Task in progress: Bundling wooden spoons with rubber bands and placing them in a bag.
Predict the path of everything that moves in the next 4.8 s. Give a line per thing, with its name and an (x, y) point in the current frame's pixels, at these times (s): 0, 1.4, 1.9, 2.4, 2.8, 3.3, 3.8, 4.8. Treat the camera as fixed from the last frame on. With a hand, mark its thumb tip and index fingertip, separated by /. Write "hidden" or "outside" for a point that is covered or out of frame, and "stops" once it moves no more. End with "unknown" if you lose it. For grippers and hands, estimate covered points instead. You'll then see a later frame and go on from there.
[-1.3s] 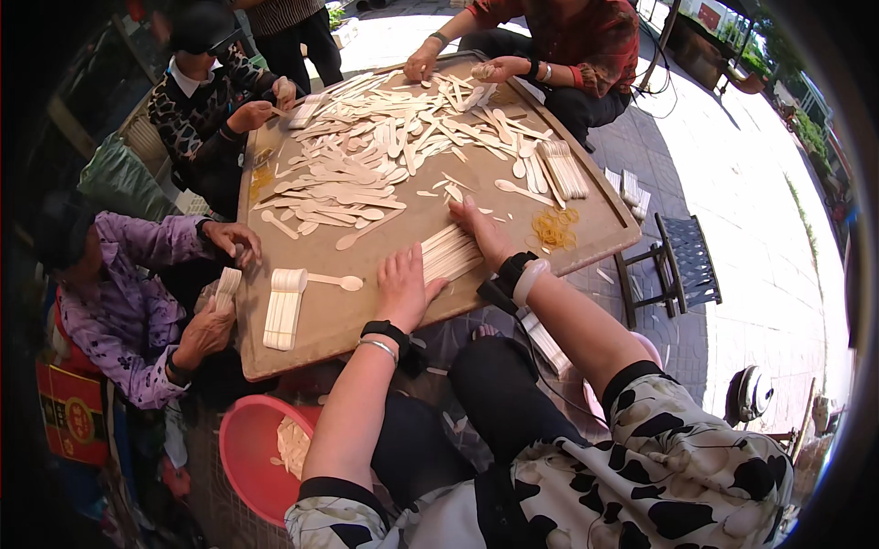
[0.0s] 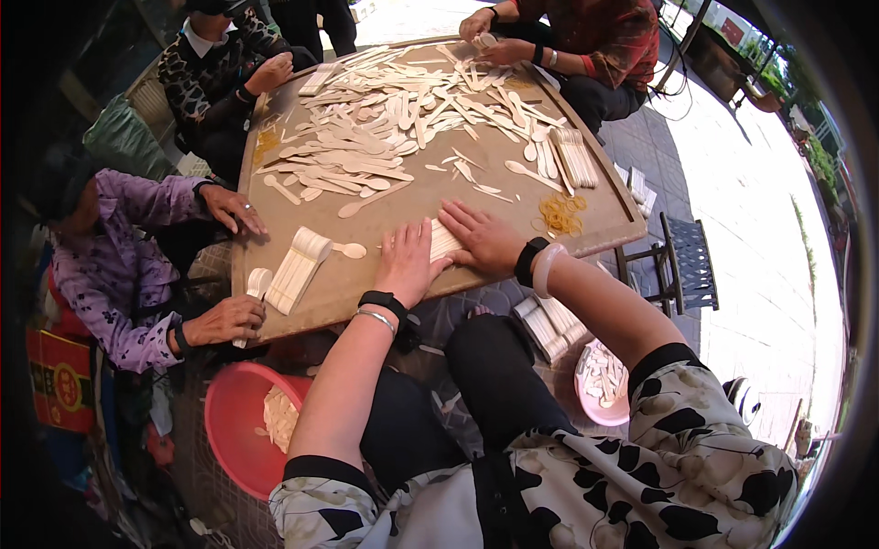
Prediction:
bundle of wooden spoons: (437, 240) (443, 234) (435, 239) (435, 236) (431, 231) (480, 290) (500, 339) (507, 339)
yellow rubber band: hidden hidden hidden hidden (560, 216) (568, 230) (528, 383) (524, 297)
left hand: (445, 260)/(424, 219) (443, 260)/(423, 219) (440, 261)/(420, 219) (438, 258)/(420, 221) (436, 254)/(416, 218) (488, 322)/(461, 269) (505, 368)/(482, 323) (507, 365)/(493, 322)
right hand: (448, 258)/(442, 213) (460, 189)/(452, 189) (455, 255)/(439, 216) (551, 216)/(565, 220) (562, 213)/(568, 213) (567, 226)/(571, 223) (527, 382)/(535, 382) (528, 301)/(516, 294)

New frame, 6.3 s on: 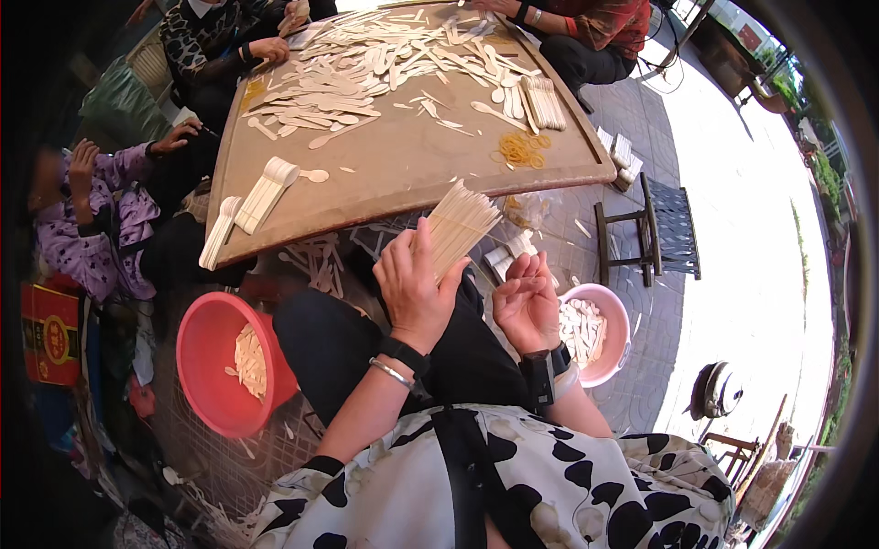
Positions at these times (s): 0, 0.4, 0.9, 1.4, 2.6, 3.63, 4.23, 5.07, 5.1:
bundle of wooden spoons: (452, 231) (450, 235) (455, 234) (460, 239) (384, 133) (386, 143) (392, 143) (390, 164) (390, 165)
yellow rubber band: (522, 283) (510, 258) (471, 220) (480, 225) (383, 125) (386, 150) (394, 164) stops
left hand: (458, 262)/(423, 219) (462, 262)/(426, 223) (462, 266)/(430, 225) (467, 271)/(438, 229) (371, 133)/(373, 124) (372, 152)/(379, 138) (388, 163)/(393, 152) (391, 191)/(371, 143) (390, 191)/(370, 143)
right hand: (547, 258)/(541, 260) (535, 234)/(504, 226) (486, 197)/(474, 204) (454, 194)/(453, 205) (388, 128)/(382, 123) (404, 149)/(398, 136) (408, 160)/(401, 151) (409, 181)/(402, 134) (410, 181)/(402, 134)

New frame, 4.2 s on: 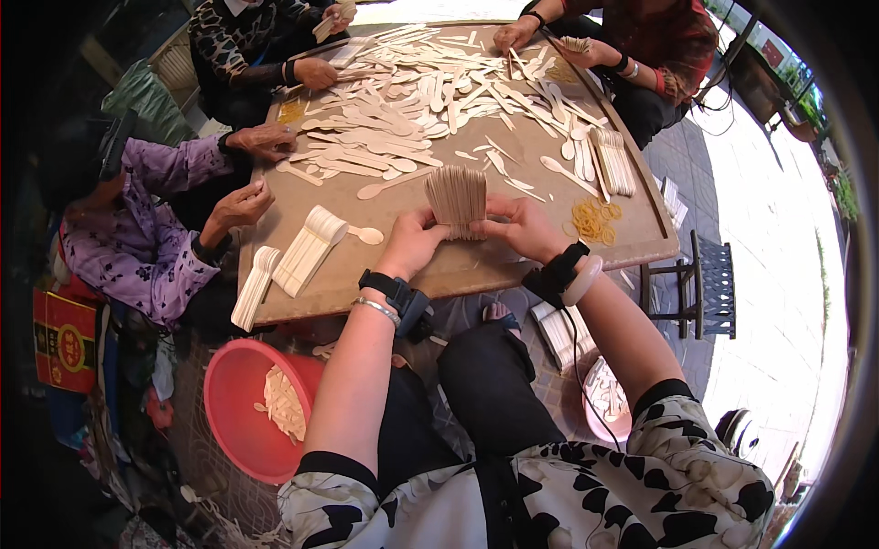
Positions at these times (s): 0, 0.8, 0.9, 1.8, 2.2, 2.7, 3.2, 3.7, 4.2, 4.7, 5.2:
bundle of wooden spoons: (457, 203) (451, 224) (451, 224) (457, 189) (468, 200) (474, 220) (452, 200) (450, 201) (461, 198) (459, 197) (452, 201)
yellow rubber band: (459, 228) (452, 222) (452, 223) hidden hidden hidden (456, 190) (456, 195) (464, 196) (463, 199) (457, 200)
left hand: (451, 225)/(456, 211) (450, 254)/(431, 198) (449, 253)/(430, 197) (463, 198)/(449, 167) (471, 206)/(463, 176) (463, 208)/(456, 184) (456, 210)/(434, 175) (458, 230)/(435, 179) (465, 226)/(441, 169) (471, 222)/(452, 157) (462, 222)/(441, 179)
right hand: (476, 229)/(466, 213) (472, 246)/(465, 188) (472, 245)/(465, 189) (486, 149)/(476, 116) (405, 139)/(394, 101) (407, 176)/(397, 132) (483, 181)/(489, 151) (466, 220)/(458, 168) (489, 217)/(467, 162) (484, 215)/(466, 170) (476, 218)/(461, 171)

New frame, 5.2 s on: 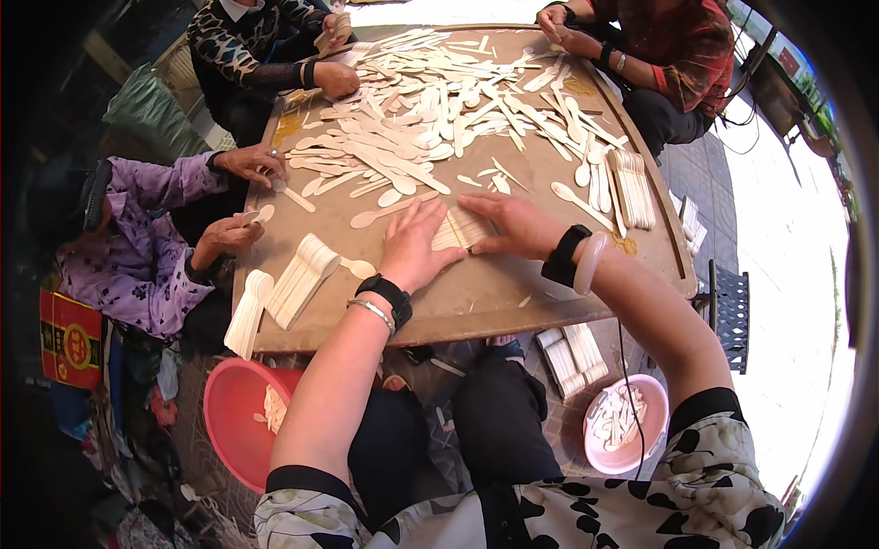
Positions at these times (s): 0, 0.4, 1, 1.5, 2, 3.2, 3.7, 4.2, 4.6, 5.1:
bundle of wooden spoons: (452, 231) (449, 234) (442, 240) (451, 247) (452, 248) (470, 235) (444, 219) (423, 225) (484, 262) (538, 341)
yellow rubber band: (457, 229) (458, 230) (460, 235) (472, 243) (470, 247) (465, 233) (481, 237) (498, 242) (514, 247) (560, 333)
left hand: (462, 254)/(442, 204) (464, 268)/(431, 203) (440, 266)/(423, 210) (450, 257)/(428, 203) (454, 273)/(434, 216) (477, 266)/(464, 204) (474, 248)/(432, 196) (489, 237)/(446, 185) (445, 250)/(394, 200) (478, 284)/(481, 315)
right hand: (478, 251)/(463, 197) (470, 259)/(462, 197) (476, 262)/(470, 204) (488, 226)/(508, 204) (481, 275)/(486, 211) (529, 184)/(501, 180) (402, 149)/(405, 95) (419, 211)/(431, 141) (535, 225)/(527, 205) (596, 327)/(583, 293)

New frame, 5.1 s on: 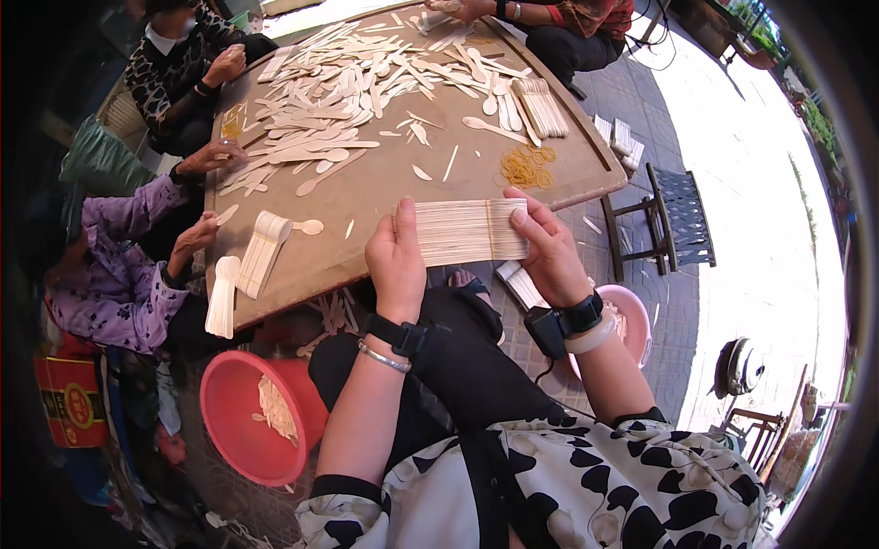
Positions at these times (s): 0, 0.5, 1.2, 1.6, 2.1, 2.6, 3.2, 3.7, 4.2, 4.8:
bundle of wooden spoons: (464, 231) (573, 235) (538, 300) (529, 288) stops
yellow rubber band: (490, 229) (593, 249) (550, 311) hidden hidden hidden hidden hidden hidden hidden
left hand: (404, 200)/(417, 232) (407, 236)/(426, 247) (440, 280)/(441, 276) (435, 284)/(435, 278) (436, 289)/(435, 282) (434, 290)/(435, 282) (657, 403)/(684, 380) outside (343, 417)/(356, 401) (311, 379)/(322, 363)
right hand: (519, 213)/(506, 194) (616, 249)/(597, 239) (562, 306)/(558, 308) (530, 270)/(527, 257) (526, 272)/(522, 267) (510, 299)/(502, 284) (538, 347)/(538, 335) (542, 336)/(542, 327) (527, 221)/(524, 213) (419, 135)/(421, 114)

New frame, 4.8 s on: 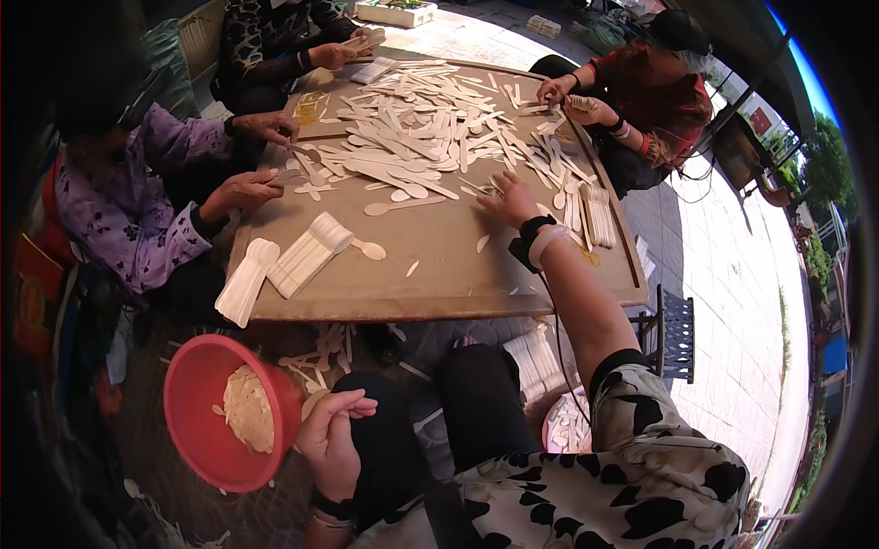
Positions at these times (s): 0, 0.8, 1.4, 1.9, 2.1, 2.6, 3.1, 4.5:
bunch of broken wooden spoon pieces: (488, 192) (477, 223) (481, 246) (482, 242) (483, 247) (549, 257) (617, 418) hidden
left hand: (340, 405)/(360, 392) (384, 295)/(386, 285) (472, 269)/(465, 236) (472, 250)/(472, 235) (473, 251)/(472, 244) (540, 265)/(535, 257) (618, 370)/(626, 345) (486, 253)/(481, 247)
right hand: (481, 201)/(488, 182) (464, 269)/(455, 238) (495, 259)/(493, 239) (491, 252)/(489, 243) (490, 253)/(490, 250) (556, 274)/(554, 268) (649, 410)/(654, 403) (569, 287)/(571, 283)

